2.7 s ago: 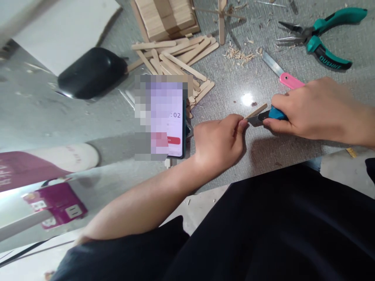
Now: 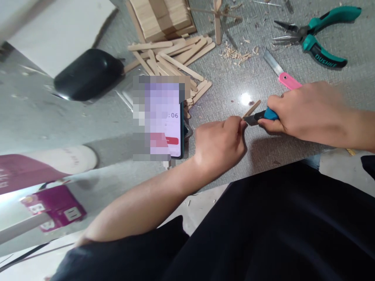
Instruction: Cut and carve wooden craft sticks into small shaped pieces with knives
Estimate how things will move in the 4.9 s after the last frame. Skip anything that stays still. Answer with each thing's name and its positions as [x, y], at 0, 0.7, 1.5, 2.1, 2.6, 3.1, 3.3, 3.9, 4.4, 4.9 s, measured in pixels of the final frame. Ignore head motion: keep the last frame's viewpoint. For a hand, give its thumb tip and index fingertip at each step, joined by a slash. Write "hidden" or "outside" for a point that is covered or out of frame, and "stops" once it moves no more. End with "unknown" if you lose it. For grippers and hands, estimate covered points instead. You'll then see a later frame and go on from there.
wooden craft stick: [247, 116] [248, 114] [255, 113] [253, 105] [259, 107] [237, 115] [230, 117] [256, 118] [251, 118] [252, 118]
blue utility knife: [270, 115] [269, 115] [278, 108] [295, 93] [292, 76] [279, 109] [275, 119] [285, 99] [281, 115] [278, 116]
left hand: [240, 124]/[237, 133] [243, 123]/[238, 133] [245, 120]/[243, 125] [244, 112]/[251, 121] [255, 123]/[254, 135] [269, 131]/[254, 135] [268, 133]/[252, 137] [247, 119]/[242, 131] stops
right hand: [256, 123]/[275, 113] [255, 121]/[274, 112] [264, 119]/[287, 114] [275, 111]/[297, 101] [254, 101]/[271, 108] unknown

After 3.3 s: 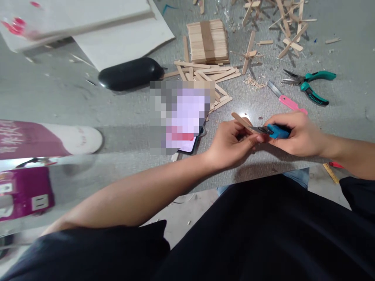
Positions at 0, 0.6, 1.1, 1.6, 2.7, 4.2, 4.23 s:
wooden craft stick: [245, 125] [261, 131] [256, 131] [256, 131] [256, 131] [265, 128] [265, 128]
blue utility knife: [277, 132] [285, 119] [280, 131] [278, 132] [278, 131] [281, 122] [281, 122]
left hand: [275, 137]/[256, 145] [253, 130]/[246, 141] [251, 131]/[242, 143] [252, 131]/[244, 142] [251, 134]/[246, 141] [258, 137]/[259, 133] [258, 137]/[259, 133]
right hand: [264, 142]/[270, 141] [274, 130]/[294, 125] [263, 141]/[292, 134] [262, 139]/[292, 135] [263, 137]/[290, 139] [265, 131]/[276, 126] [265, 131]/[276, 127]

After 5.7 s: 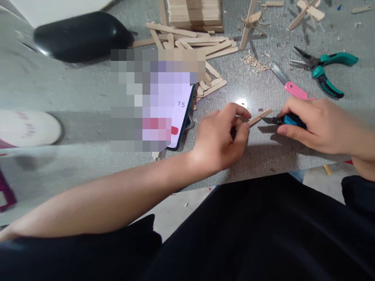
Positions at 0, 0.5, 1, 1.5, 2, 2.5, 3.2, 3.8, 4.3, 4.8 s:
wooden craft stick: [255, 121] [265, 125] [264, 129] [264, 130] [267, 130] [269, 130] [266, 130] stops
blue utility knife: [292, 120] [291, 125] [285, 132] [284, 132] [283, 129] [283, 128] [282, 127] [281, 127] [278, 125] [275, 123]
left hand: [242, 126]/[247, 122] [259, 138]/[259, 117] [261, 141]/[266, 113] [263, 141]/[270, 113] [268, 140]/[273, 112] [273, 142]/[274, 113] [265, 140]/[274, 114] [267, 141]/[276, 114] [268, 142]/[275, 114] [268, 142]/[269, 110]
right hand: [275, 129]/[286, 126] [279, 125]/[294, 133] [278, 133]/[286, 134] [279, 134]/[289, 133] [290, 133]/[291, 133] unknown

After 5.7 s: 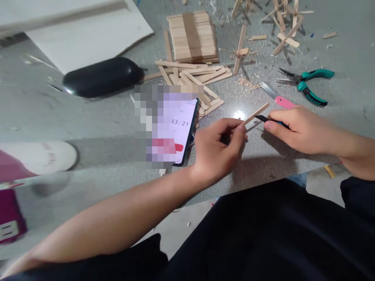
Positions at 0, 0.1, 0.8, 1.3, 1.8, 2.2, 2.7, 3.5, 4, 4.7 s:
wooden craft stick: [251, 118] [251, 119] [250, 120] [252, 121] [251, 120] [251, 122] [253, 131] [253, 120] [251, 121] [254, 123]
blue utility knife: [279, 124] [282, 124] [283, 136] [279, 132] [278, 128] [283, 121] [278, 141] [277, 131] [272, 132] [274, 131]
left hand: [243, 127]/[246, 130] [242, 126]/[245, 128] [246, 123]/[244, 130] [248, 122]/[246, 131] [247, 124]/[245, 129] [249, 125]/[247, 130] [255, 135]/[254, 136] [248, 125]/[245, 131] [251, 127]/[242, 134] [250, 129]/[245, 133]
right hand: [261, 125]/[283, 134] [261, 125]/[281, 136] [260, 125]/[275, 142] [258, 130]/[280, 141] [259, 127]/[280, 137] [262, 123]/[266, 123] [261, 132]/[254, 130] [260, 131]/[265, 127] [255, 136]/[270, 130] [257, 133]/[268, 127]

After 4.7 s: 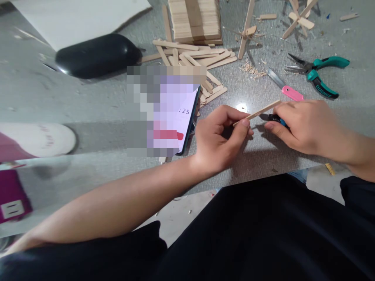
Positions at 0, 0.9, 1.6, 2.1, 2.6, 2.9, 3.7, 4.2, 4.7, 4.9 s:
wooden craft stick: [258, 113] [258, 119] [242, 99] [226, 97] [225, 98] [224, 97] [250, 109] [251, 109] [257, 116] [258, 119]
blue utility knife: [281, 121] [277, 106] [273, 98] stops
pink folding knife: [285, 89] [285, 89] [289, 79] [277, 114] [276, 104] [267, 107] [280, 106] [279, 106] [282, 111] [284, 112]
left hand: [254, 119]/[248, 124] [251, 123]/[247, 124] [253, 112]/[245, 124] [239, 108]/[236, 122] [235, 107]/[237, 124] [233, 107]/[237, 124] [245, 116]/[249, 134] [247, 115]/[250, 133] [253, 118]/[254, 138] [256, 120]/[254, 142]
right hand: [260, 124]/[272, 120] [268, 97]/[274, 95] [286, 85]/[290, 85] [269, 119]/[269, 118] [265, 111]/[267, 111] [259, 114]/[265, 114] [272, 110]/[280, 110] [275, 110]/[273, 111] [276, 113]/[277, 117] [276, 114]/[279, 118]

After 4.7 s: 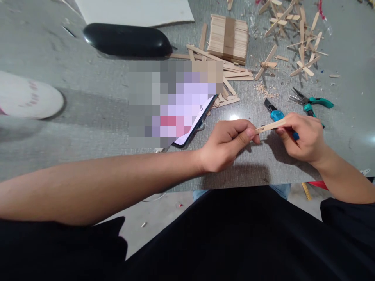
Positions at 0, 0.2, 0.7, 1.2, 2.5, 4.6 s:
wooden craft stick: [265, 128] [265, 131] [265, 132] [267, 135] [267, 138] [269, 142]
pink folding knife: [283, 129] [285, 130] [289, 130] [289, 133] hidden [290, 142]
left hand: [264, 129]/[256, 147] [266, 131]/[255, 150] [272, 134]/[257, 150] [275, 136]/[255, 155] [278, 136]/[258, 154] [274, 148]/[258, 160]
right hand: [277, 130]/[276, 134] [277, 131]/[278, 134] [277, 132]/[278, 134] [280, 131]/[280, 137] [282, 132]/[284, 136] [257, 157]/[261, 143]

